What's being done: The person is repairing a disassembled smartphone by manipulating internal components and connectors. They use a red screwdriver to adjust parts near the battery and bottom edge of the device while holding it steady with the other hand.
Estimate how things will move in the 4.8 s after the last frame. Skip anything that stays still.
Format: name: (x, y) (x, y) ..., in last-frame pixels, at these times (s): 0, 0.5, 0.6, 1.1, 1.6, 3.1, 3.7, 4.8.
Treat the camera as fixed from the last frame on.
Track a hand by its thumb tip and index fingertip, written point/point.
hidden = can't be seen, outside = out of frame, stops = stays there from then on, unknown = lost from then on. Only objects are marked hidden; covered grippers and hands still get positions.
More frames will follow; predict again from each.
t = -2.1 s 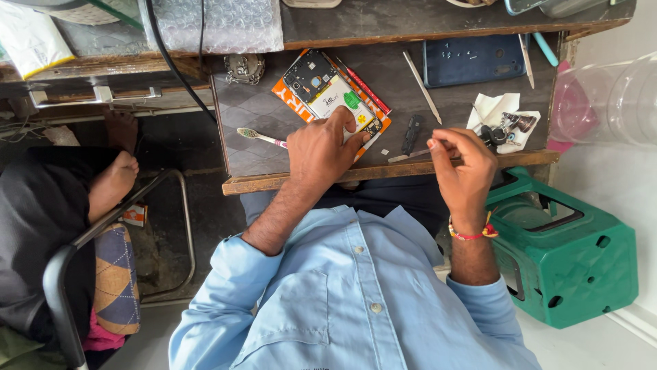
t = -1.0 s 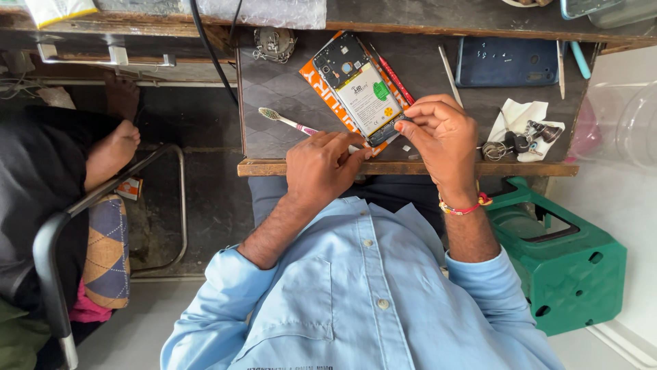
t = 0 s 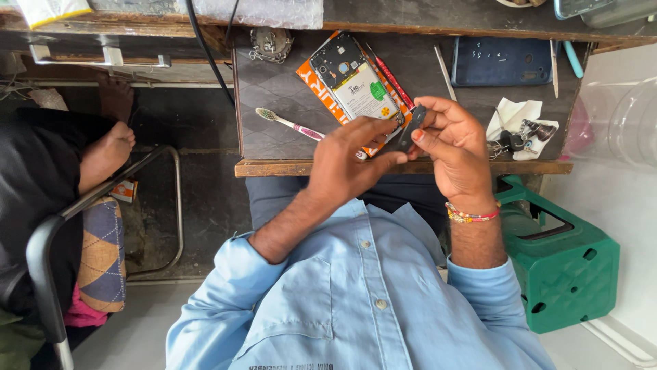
small black plastic phone cover plate: (412, 127) (391, 135) (391, 127) (387, 134) stops
left hand: (400, 158)/(391, 125) (385, 149)/(385, 134) (385, 150)/(383, 136) (378, 154)/(372, 137) (375, 140)/(376, 133) (364, 144)/(380, 137) (368, 140)/(368, 127) (366, 143)/(369, 127)
right hand: (417, 132)/(419, 104) (406, 123)/(408, 107) (402, 122)/(405, 108) (405, 122)/(404, 112) (400, 121)/(402, 112) (395, 125)/(399, 111) (394, 124)/(398, 110) (384, 132)/(394, 111)

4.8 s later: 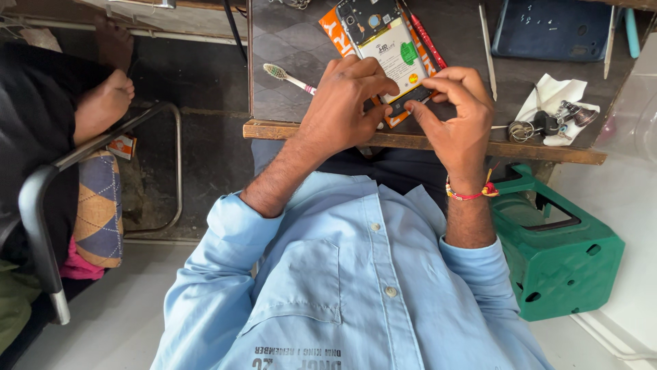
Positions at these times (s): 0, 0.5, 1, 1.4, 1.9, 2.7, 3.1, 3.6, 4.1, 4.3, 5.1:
small black plastic phone cover plate: (408, 101) (408, 99) (410, 101) (408, 100) (415, 97) (429, 94) (487, 101) (479, 112) (444, 133) (442, 134) (452, 139)
left hand: (386, 113)/(393, 94) (386, 114)/(392, 93) (390, 117)/(394, 95) (393, 129)/(395, 98) (394, 118)/(393, 105) (405, 119)/(403, 99) (415, 144)/(407, 104) stops
right hand: (407, 102)/(423, 79) (422, 94)/(431, 79) (452, 79)/(451, 73) (455, 82)/(452, 75) (445, 87)/(445, 80) (458, 85)/(461, 75) (515, 88)/(509, 83) (503, 89)/(497, 86) (456, 117)/(423, 91) (454, 119)/(423, 90) (463, 123)/(430, 95)

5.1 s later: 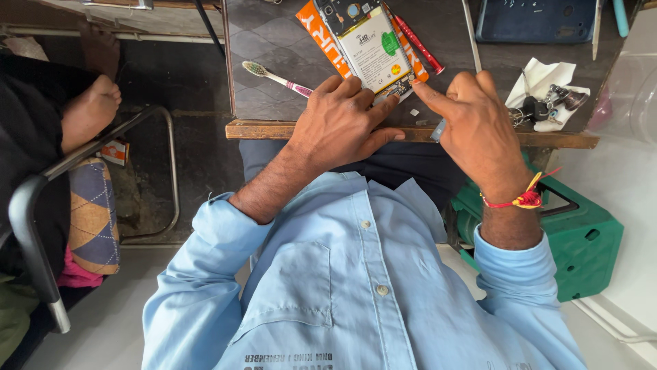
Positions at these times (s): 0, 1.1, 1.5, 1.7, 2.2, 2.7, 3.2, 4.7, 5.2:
small black plastic phone cover plate: (439, 129) (442, 122) (417, 88) (408, 88) (397, 86) (377, 51) (379, 53) (380, 52) (383, 57)
left hand: (400, 139)/(393, 97) (399, 136)/(390, 98) (400, 137)/(393, 99) (392, 115)/(389, 85) (383, 105)/(385, 79) (367, 74)/(357, 50) (369, 77)/(360, 52) stops
right hand: (451, 113)/(415, 85) (456, 99)/(435, 80) (438, 83)/(440, 71) (432, 78)/(437, 67) (419, 65)/(425, 60) (419, 107)/(396, 94) (419, 111)/(393, 96) (414, 117)/(395, 97) (426, 118)/(394, 101)

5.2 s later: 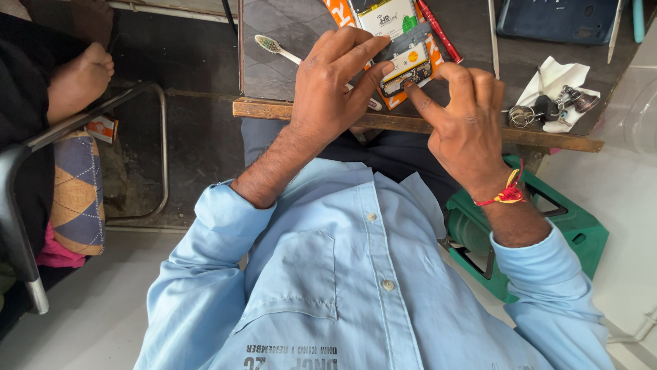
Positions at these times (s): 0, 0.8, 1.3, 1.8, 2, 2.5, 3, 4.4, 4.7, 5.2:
small black plastic phone cover plate: (406, 41) (405, 43) (405, 46) (407, 50) (407, 50) (408, 54) (408, 70) (408, 77) stops
left hand: (390, 66)/(386, 38) (389, 67)/(384, 39) (390, 69)/(388, 41) (391, 73)/(388, 43) (391, 75)/(388, 45) (393, 77)/(389, 48) (390, 88)/(393, 63) (390, 96)/(385, 88) (392, 96)/(385, 90) (392, 98)/(389, 83)

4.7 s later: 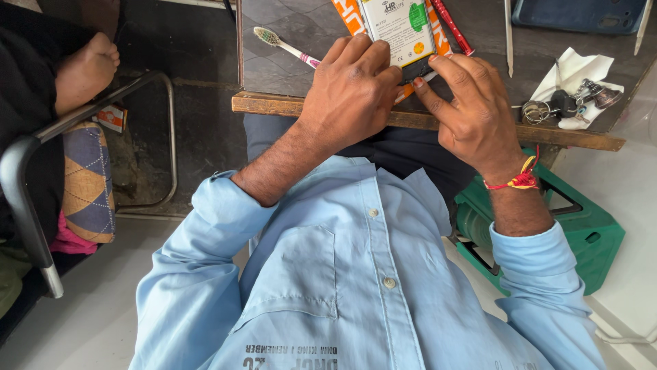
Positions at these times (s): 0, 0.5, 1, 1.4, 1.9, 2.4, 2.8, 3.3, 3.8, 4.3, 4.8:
left hand: (397, 89)/(389, 83) (397, 92)/(394, 76) (400, 94)/(394, 76) (398, 92)/(392, 76) (402, 92)/(390, 76) (412, 104)/(385, 88) (402, 101)/(386, 86) (357, 100)/(364, 84) (379, 112)/(375, 87) (380, 111)/(377, 87) (388, 125)/(379, 86)
right hand: (442, 97)/(416, 84) (452, 95)/(422, 80) (459, 83)/(439, 61) (450, 85)/(430, 69) (443, 83)/(429, 66) (438, 84)/(428, 68) (399, 113)/(401, 79) (396, 114)/(398, 82) (396, 125)/(400, 82) (392, 119)/(399, 84) (388, 122)/(401, 89)

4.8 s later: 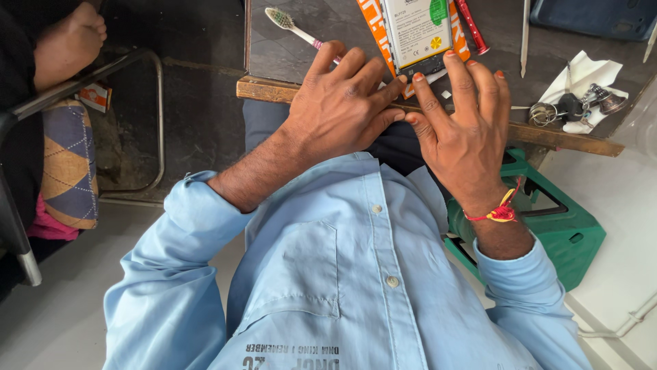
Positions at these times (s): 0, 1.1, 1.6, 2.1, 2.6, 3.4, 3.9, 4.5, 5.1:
small black plastic phone cover plate: (423, 67) (429, 65) (446, 60) (457, 60) (459, 60) (465, 60) (462, 61) (459, 61) (456, 64)
red screwdriver: (471, 25) (471, 25) (471, 25) (471, 25) (480, 12) (616, 90) (625, 31) (627, 40) (614, 63)
left hand: (404, 119)/(398, 78) (405, 116)/(408, 77) (415, 79)/(444, 65) (422, 81)/(452, 64) (429, 77)/(456, 63) (436, 78)/(458, 70) (434, 80)/(454, 71) (432, 78)/(451, 71) (426, 84)/(451, 74)
right hand: (403, 116)/(419, 83) (438, 96)/(449, 69) (443, 95)/(452, 64) (547, 81)/(559, 65) (491, 42)/(511, 24) (641, 108)/(641, 103) (635, 44)/(648, 39) (633, 51)/(646, 49) (640, 75)/(648, 72)

